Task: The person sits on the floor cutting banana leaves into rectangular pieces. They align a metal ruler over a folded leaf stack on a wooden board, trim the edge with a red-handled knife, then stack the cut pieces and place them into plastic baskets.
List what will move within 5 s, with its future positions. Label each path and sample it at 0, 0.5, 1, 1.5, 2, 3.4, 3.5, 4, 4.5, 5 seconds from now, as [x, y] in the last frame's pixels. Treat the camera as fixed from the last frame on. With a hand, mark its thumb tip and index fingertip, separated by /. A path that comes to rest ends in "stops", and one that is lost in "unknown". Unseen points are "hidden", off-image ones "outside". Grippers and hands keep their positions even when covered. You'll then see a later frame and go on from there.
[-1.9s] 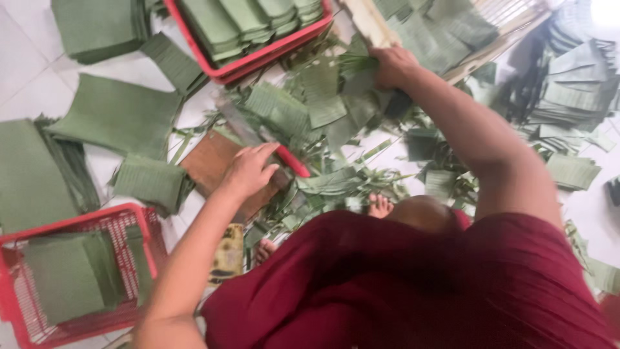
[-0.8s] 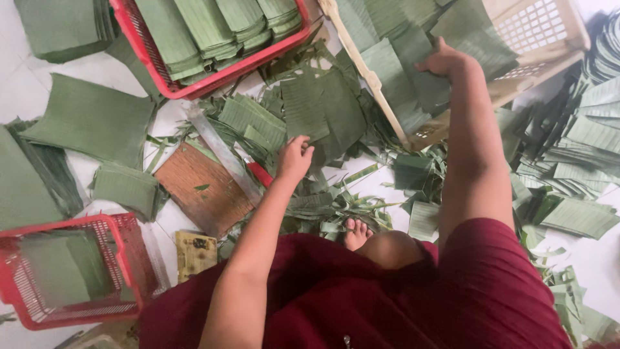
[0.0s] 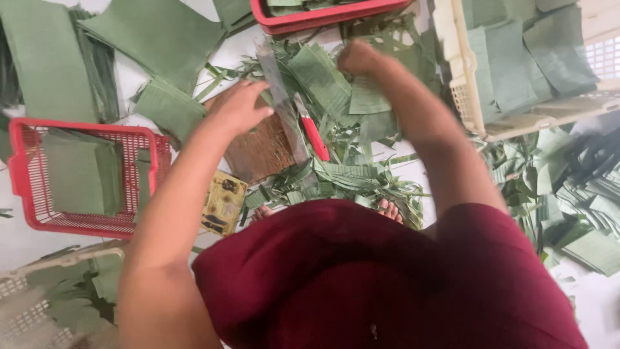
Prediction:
small banana leaf stack: [320, 80] [315, 76] [312, 91] [371, 81] [377, 84] [271, 132] [274, 133] [262, 133] [265, 131] [265, 123]
left hand: [268, 113]/[265, 85] [266, 168]/[262, 151] [268, 154]/[263, 141] [263, 148]/[259, 136] [275, 147]/[272, 135] [257, 129]/[256, 120] [260, 132]/[259, 119] [254, 131]/[250, 120] [257, 127]/[256, 119] [258, 119]/[242, 102]
right hand: [330, 72]/[333, 68] [329, 96]/[335, 66] [328, 102]/[316, 78] [378, 67]/[383, 52] [393, 73]/[407, 52] [299, 151]/[308, 105] [296, 154]/[315, 109] [291, 138]/[290, 128] [296, 138]/[294, 125] [296, 133]/[301, 118]

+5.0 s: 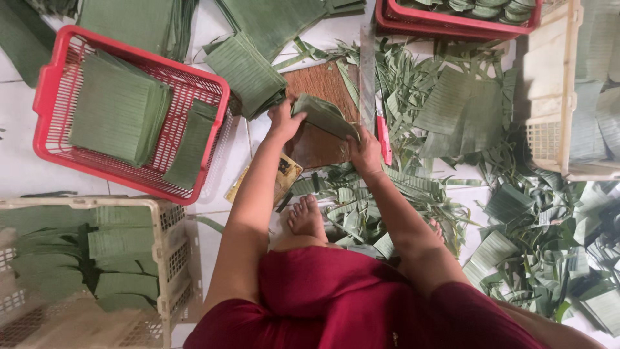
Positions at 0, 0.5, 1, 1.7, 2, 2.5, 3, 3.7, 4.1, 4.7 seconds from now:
metal ruler: [367, 87] [367, 87] [367, 87] [356, 91] [331, 119] [334, 126] stops
red-handled knife: [383, 131] [383, 131] [383, 131] [383, 131] [383, 131] [383, 131] [398, 127] [342, 108] [336, 100] [339, 112]
small banana leaf stack: [325, 115] [330, 115] [332, 113] [330, 112] [331, 114] [331, 113] [331, 113] [322, 98] [319, 94] [320, 93]
left hand: [311, 111]/[300, 90] [317, 111]/[323, 99] [330, 131]/[321, 101] [330, 136]/[319, 101] [329, 140]/[321, 99] [324, 147]/[325, 100] [325, 149]/[326, 101] [333, 145]/[322, 97] stops
right hand: [347, 134]/[354, 121] [331, 137]/[340, 129] [356, 162]/[377, 144] [364, 165]/[364, 160] [351, 170]/[357, 164] [381, 138]/[393, 132] [394, 138]/[405, 132] [333, 107]/[345, 104] [329, 103]/[342, 101] [334, 117]/[344, 114]

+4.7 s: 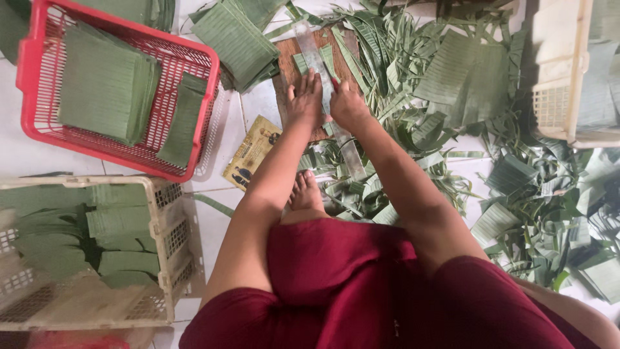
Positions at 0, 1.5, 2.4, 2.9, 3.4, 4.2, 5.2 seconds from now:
metal ruler: [328, 99] [329, 100] [328, 100] [328, 100] [339, 67] [335, 59] [335, 59]
red-handled knife: [334, 83] [328, 69] [370, 100] [404, 103] stops
small banana leaf stack: [315, 66] [308, 67] [308, 68] [305, 69] [321, 94] [309, 79] [120, 261]
left hand: [329, 119]/[316, 72] [330, 120]/[317, 72] [330, 119]/[316, 72] [328, 123]/[316, 72] [330, 128]/[317, 71] [318, 99]/[293, 65] [117, 236]/[108, 252]
right hand: [330, 90]/[340, 87] [322, 76]/[333, 72] [361, 112]/[363, 103] [358, 113]/[380, 87] [360, 99]/[373, 85] [315, 100]/[328, 78] [374, 116]/[373, 110]

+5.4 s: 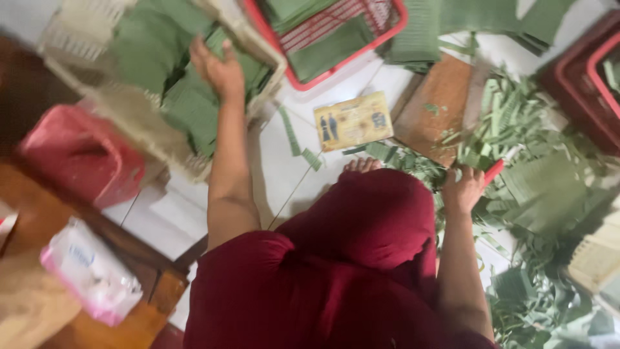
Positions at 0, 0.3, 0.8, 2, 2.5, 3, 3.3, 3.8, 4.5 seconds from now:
thick banana leaf stack: [415, 34] [415, 34] [411, 31] [439, 101] [442, 110] [441, 115] [444, 112] [445, 115] [438, 118]
left hand: [226, 31]/[192, 22] [420, 20]/[414, 17] [398, 55]/[373, 51] [413, 116]/[429, 73] [414, 102]/[413, 94] [418, 100]/[418, 93] [422, 98]/[423, 88] [432, 90]/[438, 59] [424, 124]/[435, 90]
right hand: [452, 168]/[459, 165] [454, 139]/[463, 129] [415, 38]/[437, 33] [444, 120]/[459, 102] [445, 135]/[459, 128] [452, 134]/[463, 125] [451, 133]/[461, 130] [423, 139]/[423, 139] [449, 170]/[452, 164]

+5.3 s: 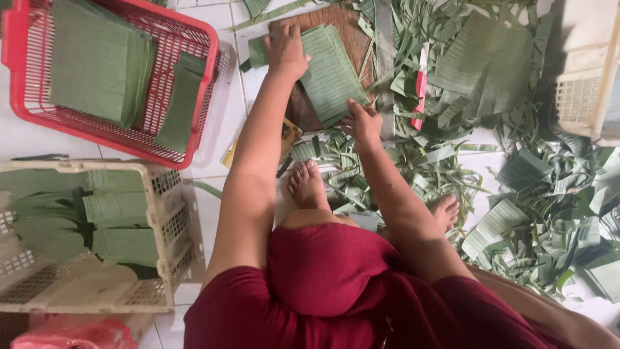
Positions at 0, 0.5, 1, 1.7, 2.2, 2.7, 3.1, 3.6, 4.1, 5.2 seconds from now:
metal ruler: [385, 56] [385, 56] [385, 56] [385, 56] [385, 56] [385, 56] [387, 52] [332, 69] [332, 76] [335, 79]
thick banana leaf stack: [331, 75] [331, 60] [335, 72] [337, 61] [333, 73] stops
left hand: [313, 55]/[296, 15] [309, 52]/[298, 28] [307, 65]/[307, 54] [308, 50]/[300, 39] [298, 45]/[307, 23] [329, 98]/[310, 49] [330, 114]/[313, 49] [331, 114]/[312, 50] [332, 119]/[323, 50] [336, 95]/[324, 52]
right hand: [348, 94]/[347, 98] [347, 83]/[362, 66] [357, 87]/[362, 77] [348, 92]/[352, 86] [325, 100]/[333, 91] [371, 108]/[386, 98] [390, 97]/[399, 92] [353, 123]/[358, 127] stops

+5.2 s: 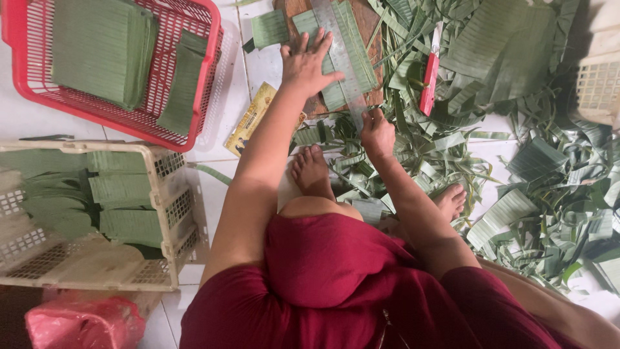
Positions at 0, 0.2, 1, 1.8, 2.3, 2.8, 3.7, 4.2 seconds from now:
metal ruler: [341, 58] [341, 61] [340, 61] [342, 64] [341, 68] [346, 81] stops
red-handled knife: [430, 74] [430, 74] [430, 74] [430, 74] [430, 74] [432, 67] [451, 85] [406, 71]
left hand: [343, 77]/[331, 31] [345, 92]/[329, 32] [344, 93]/[328, 32] [343, 91]/[327, 31] [341, 93]/[326, 33] [340, 94]/[326, 36] [343, 96]/[330, 35] [344, 96]/[331, 33]
right hand: [363, 109]/[368, 113] [363, 111]/[367, 113] [363, 111]/[366, 115] [363, 111]/[367, 115] [362, 113]/[366, 119] [416, 93]/[430, 77] [427, 86]/[439, 84] [396, 82]/[406, 78]

